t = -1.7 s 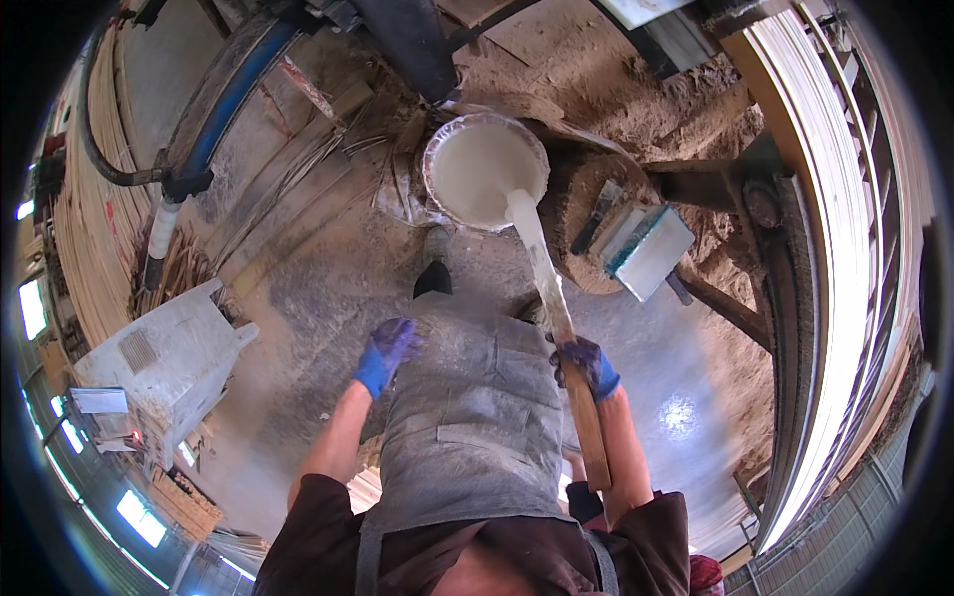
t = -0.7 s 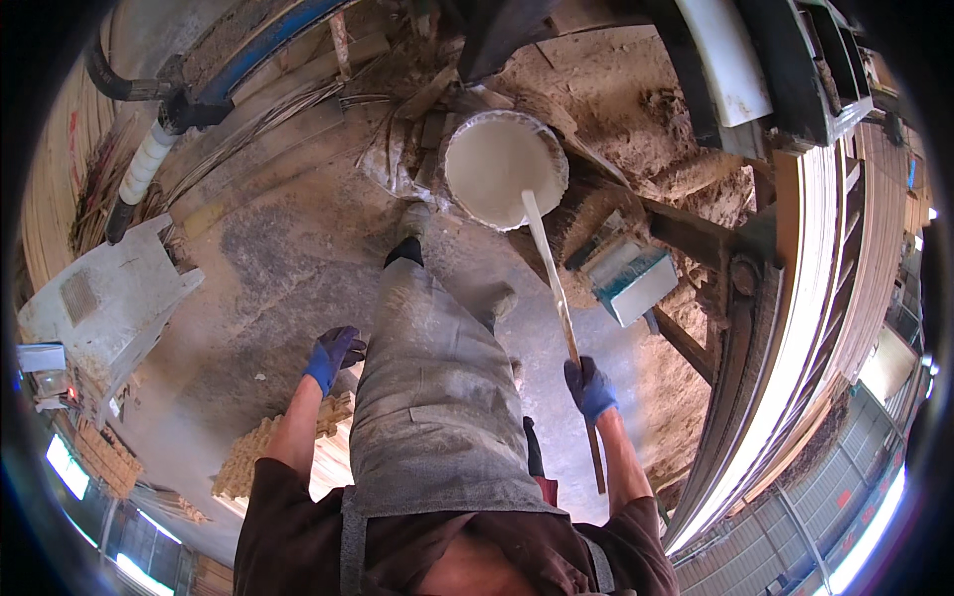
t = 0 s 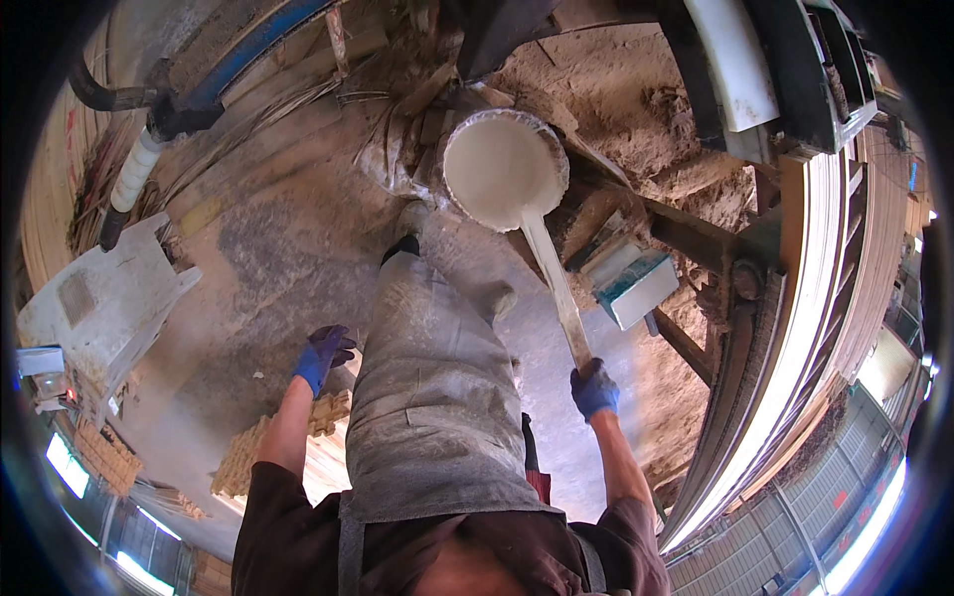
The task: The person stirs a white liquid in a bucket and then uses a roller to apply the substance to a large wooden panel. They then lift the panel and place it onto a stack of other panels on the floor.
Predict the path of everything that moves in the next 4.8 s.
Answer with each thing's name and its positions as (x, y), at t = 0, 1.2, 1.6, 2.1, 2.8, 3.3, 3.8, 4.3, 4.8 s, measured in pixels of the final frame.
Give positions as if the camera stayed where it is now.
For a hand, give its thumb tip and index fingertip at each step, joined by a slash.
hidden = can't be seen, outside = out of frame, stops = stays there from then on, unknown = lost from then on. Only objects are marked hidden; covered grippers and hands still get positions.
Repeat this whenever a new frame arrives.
long wooden stirring stick: (568, 313) (535, 262) (546, 290) (553, 312) (637, 383) (625, 390) (632, 395) stops
round glue bucket: (504, 170) (542, 156) (551, 165) (579, 207) (657, 381) (740, 453) (754, 448) (757, 441) (758, 435)
left hand: (340, 329)/(346, 331) (465, 126)/(447, 110) (468, 128)/(459, 116) (450, 180)/(446, 167) (444, 338)/(437, 332) (617, 356)/(588, 336) (679, 337)/(669, 303) (678, 329)/(667, 301) (678, 330)/(665, 293)
right hand: (577, 373)/(592, 369) (543, 297)/(550, 290) (554, 349)/(557, 342) (564, 360)/(566, 356) (646, 404)/(647, 398) (628, 403)/(622, 396) (627, 413)/(623, 401) (628, 409)/(624, 397) (633, 408)/(628, 395)

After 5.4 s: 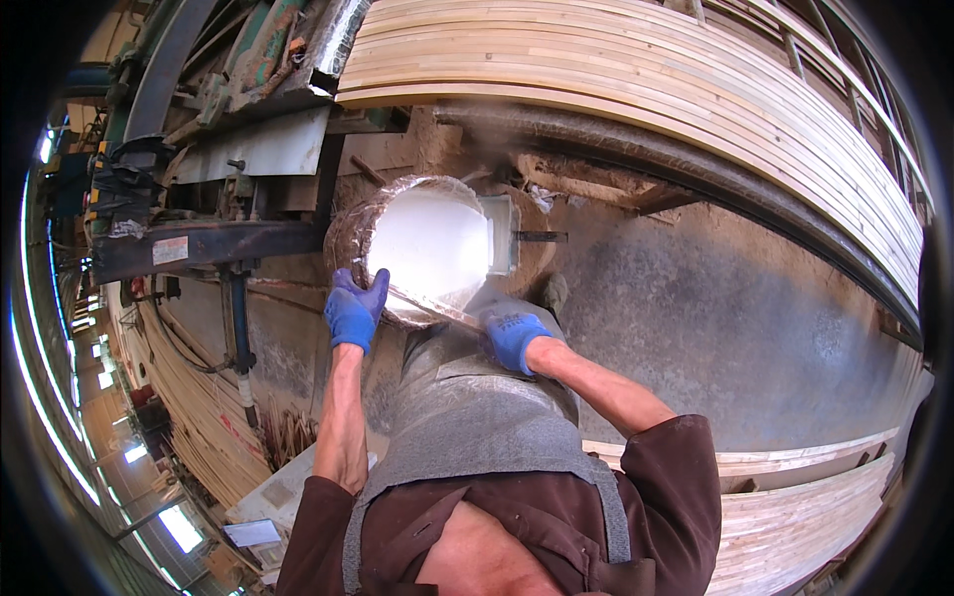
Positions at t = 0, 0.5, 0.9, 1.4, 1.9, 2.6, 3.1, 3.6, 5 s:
long wooden stirring stick: (477, 323) (477, 324) (476, 324) (528, 317) (557, 319) (619, 346) (552, 347) (539, 325) (454, 339)
round glue bucket: (417, 250) (416, 252) (418, 254) (416, 259) (413, 258) (412, 255) (409, 257) (401, 272) (393, 287)
left hand: (385, 273)/(356, 277) (384, 275)/(355, 277) (380, 281)/(354, 280) (368, 291)/(349, 286) (369, 293)/(356, 289) (368, 295)/(355, 290) (370, 307)/(354, 306) (368, 326)/(354, 329) (372, 309)/(363, 306)
right hand: (491, 338)/(495, 331) (489, 338)/(493, 332) (492, 337)/(494, 333) (554, 341)/(550, 318) (588, 345)/(574, 312) (652, 396)/(648, 362) (563, 372)/(557, 351) (544, 341)/(537, 317) (425, 348)/(435, 335)

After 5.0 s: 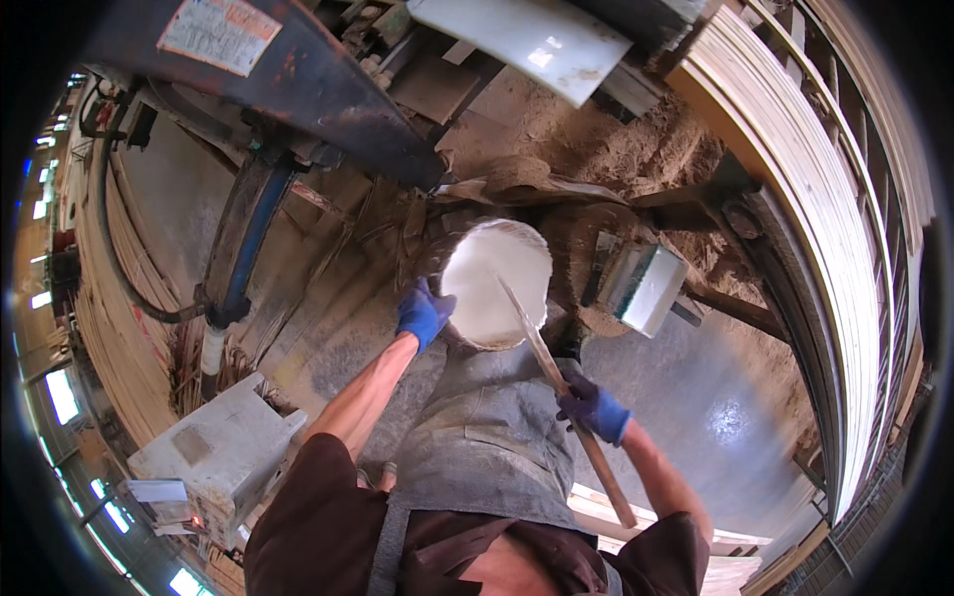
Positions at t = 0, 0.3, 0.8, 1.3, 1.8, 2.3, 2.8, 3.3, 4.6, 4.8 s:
long wooden stirring stick: (555, 375) (401, 253) stops
round glue bucket: (493, 283) (502, 270) (479, 253) stops
teal hopper glue roller: (645, 288) (645, 288) (645, 288) (645, 288) (645, 288) (645, 288) (645, 288) (645, 288) (668, 307) (773, 314)
black-handled putty knife: (599, 267) (599, 267) (592, 270) (548, 274) (522, 316) (522, 298) (529, 309) (594, 259) (623, 271) (623, 271)
left hand: (451, 299)/(431, 286) (451, 263)/(445, 256) (390, 312)/(392, 314) (369, 414)/(372, 418) (365, 379)/(370, 382) (368, 385)/(373, 386) (378, 398)/(384, 400) (372, 390)/(377, 391) (518, 458)/(519, 455) (544, 425)/(545, 421)
right hand: (562, 395)/(559, 375) (556, 310)/(564, 298) (577, 288)/(590, 288) (552, 296)/(556, 291) (523, 337)/(525, 335) (524, 308)/(530, 303) (534, 337)/(541, 321) (587, 285)/(602, 278) (684, 331)/(684, 314) (773, 347)/(775, 326)

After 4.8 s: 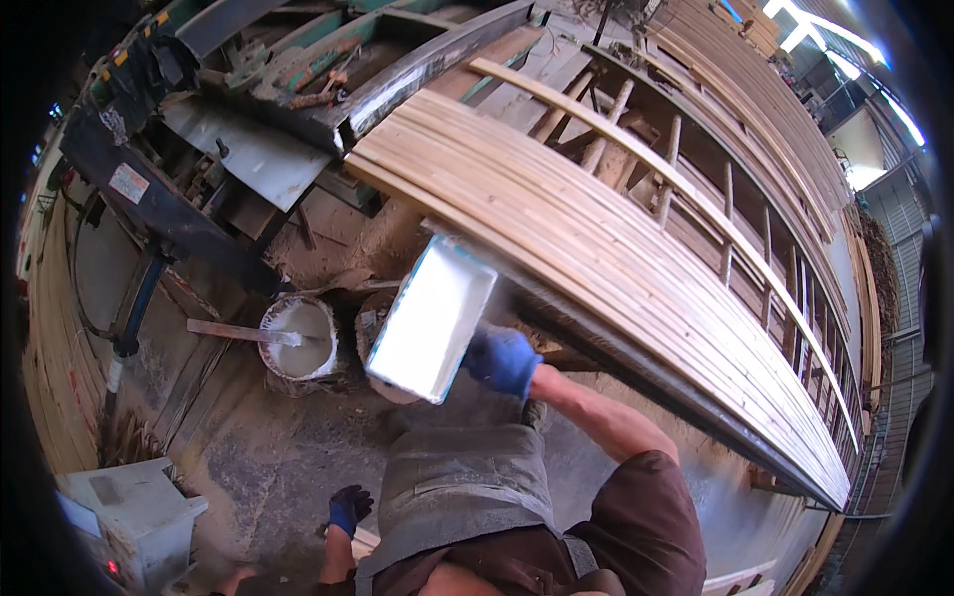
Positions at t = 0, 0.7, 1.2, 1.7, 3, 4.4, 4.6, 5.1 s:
teal hopper glue roller: (431, 319) (661, 236) (449, 87) (484, 103) (416, 108) (418, 124) (433, 132) (430, 139)
left hand: (353, 484)/(359, 483) (407, 387)/(413, 383) (398, 205)/(408, 195) (415, 188)/(428, 181) (402, 184)/(420, 176) (373, 207)/(411, 191) (368, 203)/(406, 183) (380, 191)/(407, 176)
right hand: (462, 356)/(464, 337) (673, 267)/(669, 260) (471, 106)/(475, 112) (503, 123)/(500, 127) (445, 126)/(446, 127) (447, 154)/(444, 153) (452, 155)/(452, 154) (465, 166)/(461, 162)

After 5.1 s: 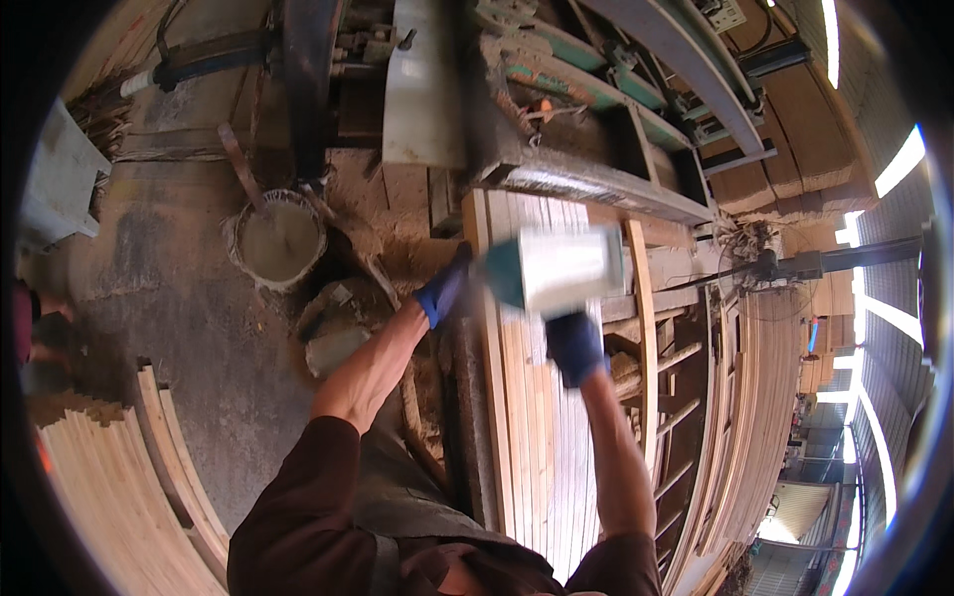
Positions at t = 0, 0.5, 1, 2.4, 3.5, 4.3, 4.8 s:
teal hopper glue roller: (555, 268) (551, 201) (551, 381) (629, 384) outside outside outside
left hand: (474, 247)/(504, 260) (472, 252)/(498, 267) (449, 269)/(459, 282) (459, 368)/(449, 346) outside outside outside
right hand: (550, 320)/(551, 311) (535, 258)/(541, 253) (550, 428)/(552, 422) (617, 412)/(608, 411) outside outside outside

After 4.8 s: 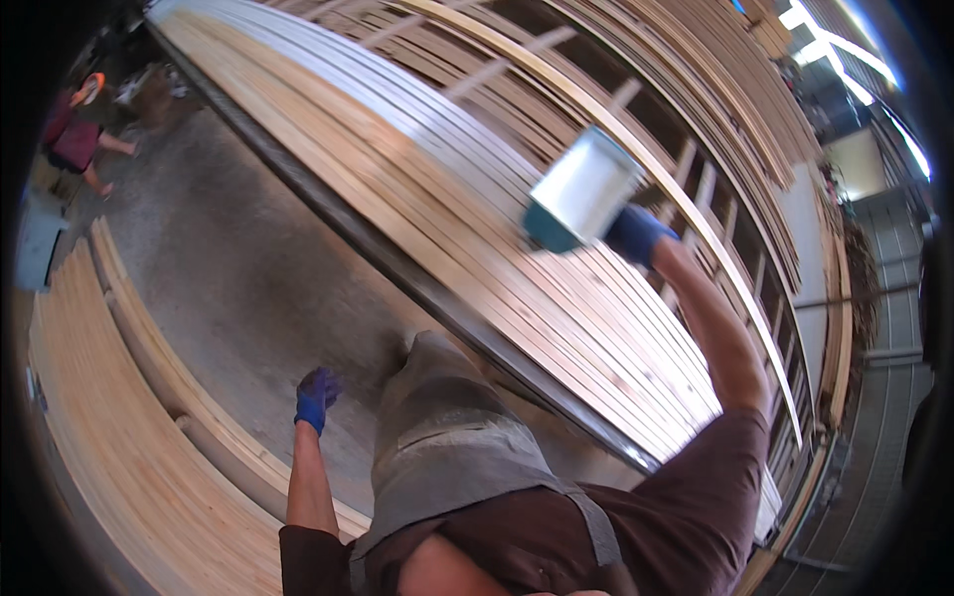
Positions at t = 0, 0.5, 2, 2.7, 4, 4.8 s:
teal hopper glue roller: (581, 189) (712, 347) (773, 483) (784, 502) (776, 509) (766, 523)
left hand: (326, 375)/(332, 373) (466, 504)/(465, 501) (647, 571)/(643, 569) (684, 566)/(679, 565) stops
right hand: (595, 225)/(592, 218) (713, 374)/(708, 363) (772, 489)/(770, 483) (781, 510)/(781, 505) (772, 518)/(772, 513) (765, 529)/(764, 527)

